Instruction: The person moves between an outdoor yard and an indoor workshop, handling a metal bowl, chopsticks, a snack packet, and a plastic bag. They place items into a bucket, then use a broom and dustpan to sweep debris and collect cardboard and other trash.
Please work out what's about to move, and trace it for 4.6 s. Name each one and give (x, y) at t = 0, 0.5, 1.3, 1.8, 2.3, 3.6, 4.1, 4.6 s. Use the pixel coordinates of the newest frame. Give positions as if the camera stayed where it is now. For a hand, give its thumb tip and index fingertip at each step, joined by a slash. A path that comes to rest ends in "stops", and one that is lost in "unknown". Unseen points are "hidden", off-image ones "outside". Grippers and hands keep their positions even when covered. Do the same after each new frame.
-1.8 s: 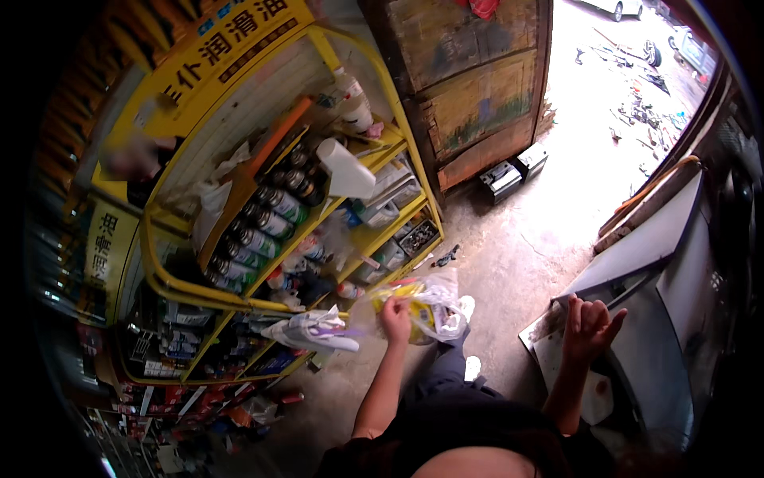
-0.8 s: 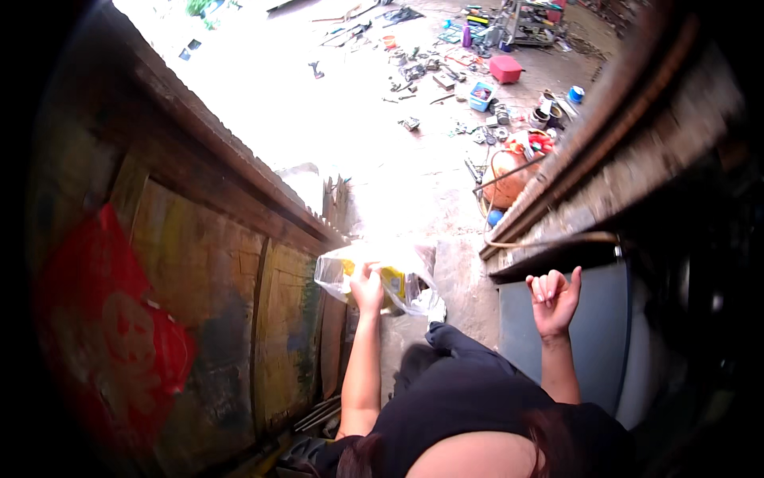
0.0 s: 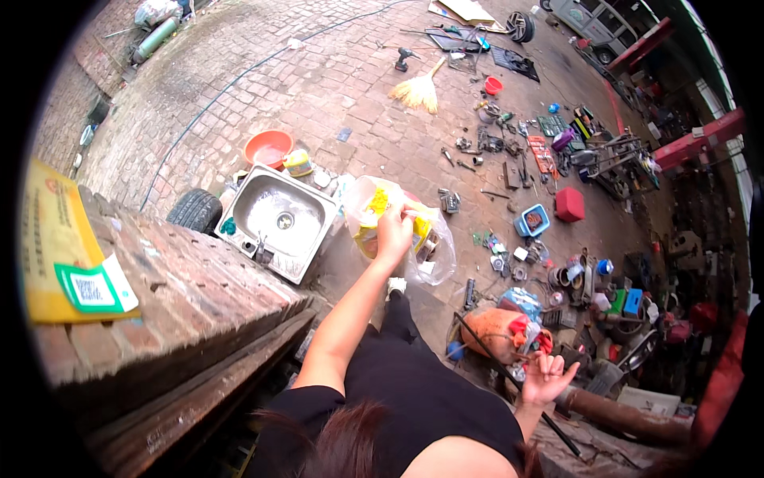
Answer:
clear plastic bag with yellow packet: (403, 229) (370, 104) (279, 42) (231, 41) (176, 55) (90, 100) (80, 98) (79, 98)
left hand: (411, 214)/(411, 211) (367, 94)/(367, 93) (267, 46)/(267, 46) (217, 52)/(217, 51) (167, 67)/(167, 66) (86, 109)/(86, 108) (77, 105)/(77, 105) (77, 102)/(77, 101)
right hand: (580, 360)/(556, 375) (512, 95)/(501, 110) outside outside outside (132, 38)/(129, 41) (104, 53)/(102, 57) (108, 55)/(105, 58)

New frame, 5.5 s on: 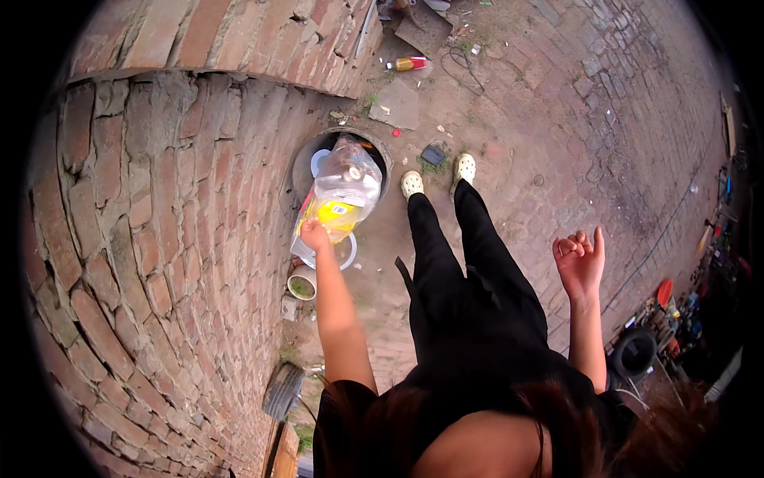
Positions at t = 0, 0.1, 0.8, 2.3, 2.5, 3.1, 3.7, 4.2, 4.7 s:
left hand: (316, 218)/(315, 218) (312, 210)/(309, 208) (391, 215)/(373, 207) (668, 256)/(669, 247) (670, 250)/(667, 244) (693, 251)/(691, 247) (701, 247)/(700, 243) (717, 230)/(715, 226) (727, 232)/(725, 229)
right hand: (599, 228)/(585, 242) (594, 236)/(580, 250) (608, 306)/(597, 312) (653, 343)/(656, 339) (672, 344)/(672, 341) (689, 325)/(689, 323) (711, 310)/(711, 308) (718, 286)/(719, 285) (719, 258)/(719, 257)

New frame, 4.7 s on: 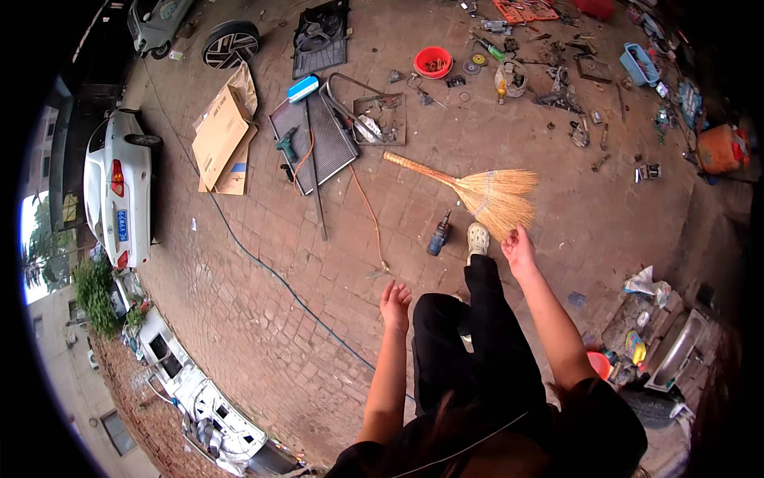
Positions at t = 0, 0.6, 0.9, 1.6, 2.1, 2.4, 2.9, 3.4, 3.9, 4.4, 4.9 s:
straw broom: (477, 191) (477, 191) (481, 202) (520, 228) (494, 367) (450, 431) (437, 477) outside outside outside outside
long-handled metal dustpan: (376, 117) (376, 117) (376, 117) (388, 120) (484, 195) (539, 297) (539, 417) (511, 474) outside outside outside
crumpled white printed wrapper: (369, 127) (369, 127) (369, 127) (380, 136) (468, 219) (520, 326) (522, 434) outside outside outside outside
left hand: (395, 288)/(393, 280) (343, 178)/(339, 174) (320, 83)/(318, 78) (329, 104)/(321, 114) (454, 172)/(438, 179) (581, 366)/(562, 361) (571, 477)/(567, 473) outside outside outside outside
right hand: (518, 223)/(512, 235) (448, 178)/(449, 195) (457, 185)/(454, 193) (500, 239)/(497, 242) (442, 364)/(441, 360) (429, 414)/(427, 412) (439, 467)/(439, 466) outside outside outside outside

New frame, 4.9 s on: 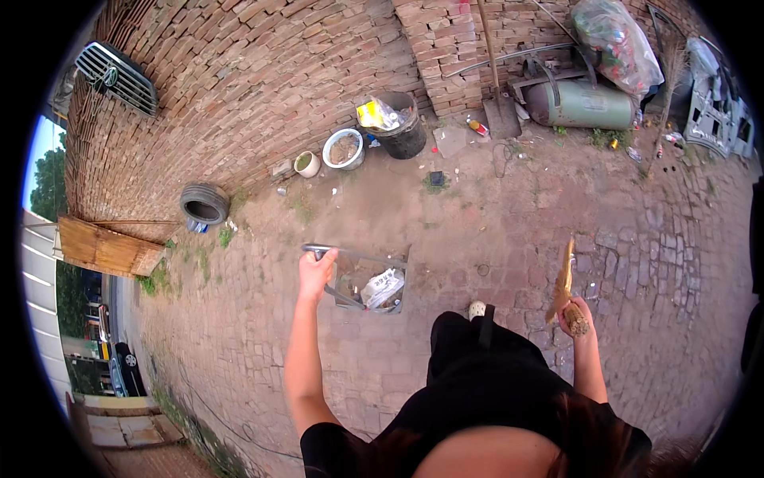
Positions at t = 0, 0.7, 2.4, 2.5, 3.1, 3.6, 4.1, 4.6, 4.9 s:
straw broom: (565, 289) (495, 131) (498, 166) (502, 186) (503, 394) outside outside outside hidden
long-handled metal dustpan: (368, 281) (374, 95) (370, 105) (372, 92) (497, 172) (588, 426) outside outside outside
crumpled white printed wrapper: (382, 287) (376, 89) (399, 101) hidden hidden hidden hidden hidden hidden
left hand: (334, 251)/(327, 259) (393, 54)/(386, 59) (440, 119)/(437, 112) (436, 108)/(432, 100) (521, 147)/(506, 142) (618, 405)/(611, 400) outside outside unknown
right hand: (571, 296)/(564, 296) (504, 162)/(498, 165) (482, 191)/(478, 190) (479, 208)/(477, 207) (484, 388)/(484, 382) outside outside outside unknown

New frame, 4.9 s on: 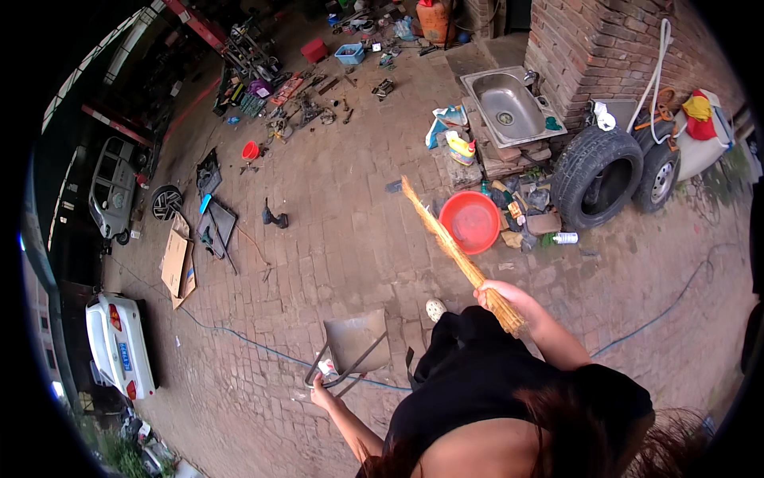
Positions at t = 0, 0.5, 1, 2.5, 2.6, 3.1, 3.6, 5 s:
straw broom: (454, 249) (409, 122) (402, 42) outside outside (619, 4) (627, 7) (618, 10)
long-handled metal dustpan: (356, 343) (305, 174) (335, 74) outside outside outside outside outside
left hand: (320, 376)/(321, 378) (250, 204)/(252, 200) (290, 68)/(293, 69) outside outside outside outside outside
right hand: (485, 288)/(482, 291) (416, 145)/(414, 150) (405, 59)/(402, 61) outside outside (611, 2)/(609, 3) (621, 7)/(621, 9) (616, 15)/(618, 17)

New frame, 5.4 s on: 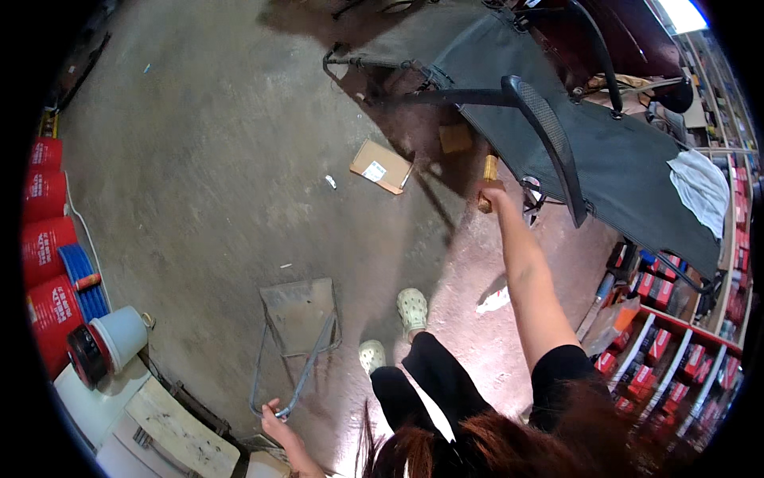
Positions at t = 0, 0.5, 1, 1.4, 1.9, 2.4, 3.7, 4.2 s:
straw broom: (488, 173) (445, 243) (427, 195) (431, 227) (427, 244) (458, 207) (456, 218) (452, 220)
flat cardboard box with white label: (381, 166) (381, 166) (381, 166) (381, 166) (381, 166) (381, 166) (332, 221) (334, 226)
small yellow-brown envelope: (455, 139) (455, 139) (455, 139) (455, 139) (455, 139) (455, 139) (351, 253) (354, 261)
left hand: (264, 407)/(275, 403) (264, 393)/(275, 389) (267, 389)/(278, 387) (269, 391)/(280, 389) (275, 397)/(268, 402) (368, 299)/(360, 293) (334, 251)/(330, 249) (332, 256)/(331, 256)
right hand: (476, 190)/(478, 194) (513, 387)/(520, 373) (460, 327)/(469, 315) (500, 392)/(506, 378) (471, 381)/(475, 374) (509, 397)/(515, 382) (488, 375)/(498, 363) (493, 372)/(501, 362)

